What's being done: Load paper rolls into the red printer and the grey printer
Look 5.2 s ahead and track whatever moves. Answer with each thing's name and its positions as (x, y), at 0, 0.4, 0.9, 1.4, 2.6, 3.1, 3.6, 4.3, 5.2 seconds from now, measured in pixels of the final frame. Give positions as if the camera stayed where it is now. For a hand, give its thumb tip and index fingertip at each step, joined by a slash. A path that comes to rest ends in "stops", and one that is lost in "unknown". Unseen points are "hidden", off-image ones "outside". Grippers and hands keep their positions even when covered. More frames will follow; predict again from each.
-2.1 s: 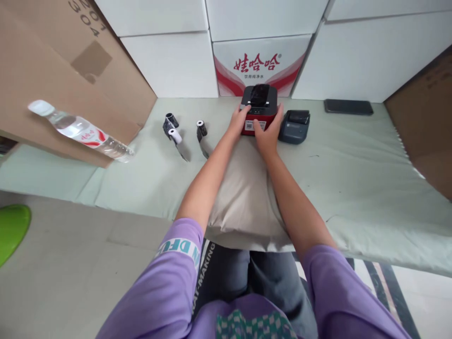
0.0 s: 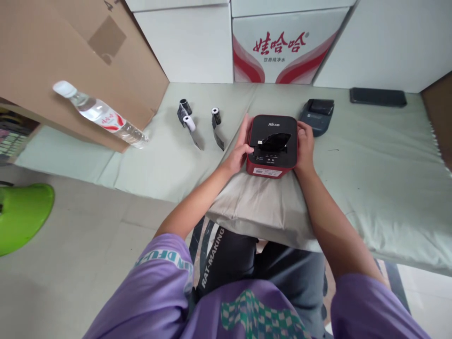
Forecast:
red printer with black lid: (273, 145) (273, 143) (273, 140) (273, 140) (266, 145) (270, 138) (274, 130) (280, 145) (276, 143)
black paper roll: hidden (271, 149) (271, 149) (271, 151) (204, 61) (220, 101) (227, 102) stops
black paper roll: (216, 118) (216, 118) (216, 118) (216, 118) (216, 118) (216, 118) (215, 116) hidden (269, 140)
left hand: (253, 149)/(249, 113) (254, 147)/(249, 113) (253, 149)/(251, 124) (253, 144)/(254, 127) (251, 131)/(252, 126) unknown
right hand: (301, 129)/(293, 122) (300, 130)/(292, 122) (294, 131)/(290, 124) (276, 138)/(278, 138) (198, 69)/(206, 68) (225, 101)/(225, 96) (218, 117)/(215, 115) unknown

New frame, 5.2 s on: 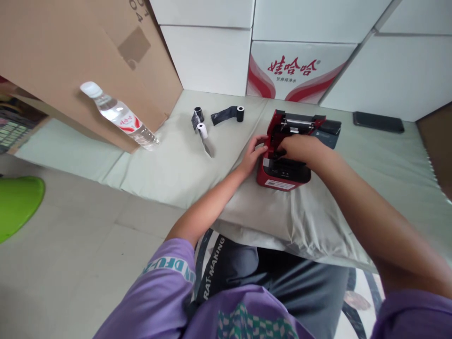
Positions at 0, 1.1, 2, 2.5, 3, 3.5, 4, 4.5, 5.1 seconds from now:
red printer with black lid: (288, 157) (286, 161) (284, 160) (291, 98) (288, 107) stops
small grey printer: (328, 133) (328, 133) (328, 133) (328, 133) (328, 133) (300, 144) (274, 163) stops
left hand: (267, 145)/(267, 138) (277, 162)/(275, 158) (262, 145)/(267, 144) (268, 85)/(273, 92) unknown
right hand: (278, 158)/(278, 157) (301, 154)/(300, 132) (279, 174)/(301, 153) (281, 104)/(311, 79) (300, 121)/(328, 97) (283, 158)/(317, 132) (267, 167)/(294, 143) (288, 156)/(289, 147) (285, 165)/(288, 148)

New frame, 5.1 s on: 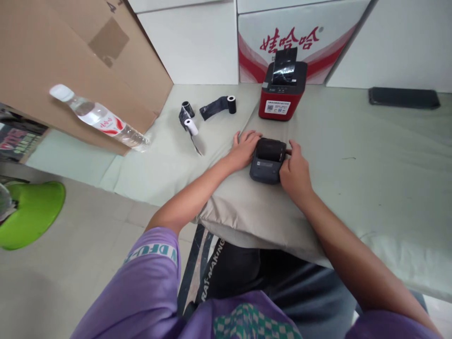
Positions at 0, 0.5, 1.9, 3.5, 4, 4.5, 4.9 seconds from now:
small grey printer: (268, 160) (268, 160) (268, 157) (269, 157) (272, 146) (267, 150) (269, 159)
black paper roll: (231, 105) (231, 105) (231, 105) (231, 105) (231, 105) (233, 84) (261, 139)
white paper roll with black tail: hidden hidden (271, 149) (271, 97) (224, 116) stops
left hand: (254, 149)/(266, 143) (253, 147)/(264, 142) (260, 137)/(254, 143) (257, 140)/(258, 143) (256, 141)/(258, 141) (257, 140)/(262, 141) (258, 139)/(260, 145)
right hand: (283, 159)/(286, 139) (283, 158)/(286, 139) (287, 146)/(286, 145) (255, 118)/(263, 104) (224, 120)/(223, 115) (230, 89)/(233, 84) (260, 145)/(267, 136)

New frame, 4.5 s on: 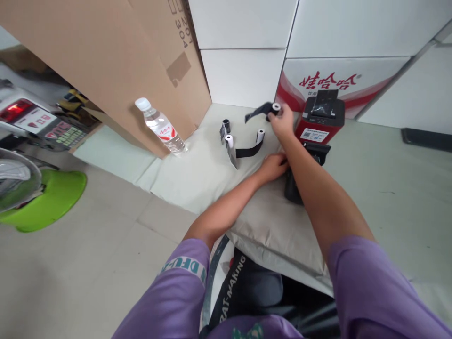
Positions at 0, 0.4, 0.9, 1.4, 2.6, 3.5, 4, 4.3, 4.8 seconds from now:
small grey printer: (302, 173) (303, 182) (301, 180) (304, 181) (309, 185) (305, 184) (347, 164) (371, 141) (375, 153)
black paper roll: (274, 111) (305, 163) (342, 156) (306, 171) hidden hidden hidden hidden hidden
left hand: (290, 162)/(293, 163) (291, 161)/(291, 166) (286, 161)/(294, 152) (290, 162)/(294, 162) (310, 177)/(307, 176) (291, 152)/(292, 151) (292, 151)/(291, 153) (292, 154)/(293, 155) (294, 159)/(294, 153)
right hand: (269, 115)/(272, 110) (304, 169)/(308, 161) (351, 148)/(336, 146) (307, 176)/(302, 169) (306, 167)/(298, 168) (310, 194)/(321, 170) (317, 171)/(356, 152) (345, 150)/(405, 142) (335, 132)/(366, 112)

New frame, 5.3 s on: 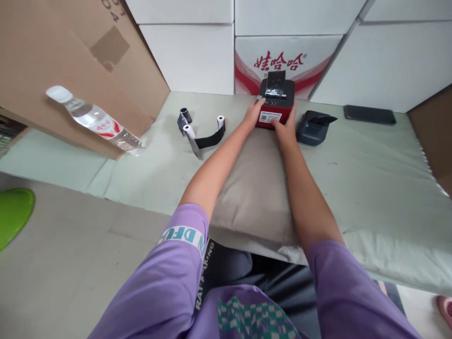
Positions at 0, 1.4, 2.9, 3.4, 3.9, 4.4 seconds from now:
red printer with black lid: (275, 103) (272, 150) (273, 150) (275, 146) stops
left hand: (261, 97)/(264, 98) (246, 167)/(254, 153) (246, 164)/(247, 159) (244, 165)/(252, 154) (243, 152)/(248, 144) (271, 136)/(268, 138)
right hand: (270, 120)/(283, 100) (299, 148)/(293, 144) (303, 145)/(294, 144) (307, 145)/(296, 145) (306, 144)/(294, 146) (307, 141)/(293, 147)

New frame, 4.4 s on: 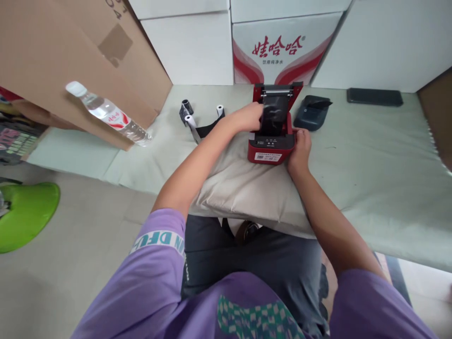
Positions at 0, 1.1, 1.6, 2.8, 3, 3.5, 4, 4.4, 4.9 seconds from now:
black paper roll: (272, 121) (193, 89) (207, 102) (207, 108) stops
white paper roll with black tail: (220, 112) (220, 112) (220, 112) (247, 107) (254, 106) (262, 134) (272, 122) stops
left hand: (269, 122)/(266, 124) (206, 83)/(190, 85) (220, 86)/(208, 97) unknown
right hand: (304, 124)/(291, 132) (298, 125)/(288, 132) (297, 126)/(287, 133) (292, 127)/(284, 134) (292, 127)/(283, 135) (292, 127)/(283, 135) (291, 132)/(283, 121) (295, 134)/(285, 121) (299, 131)/(289, 120)

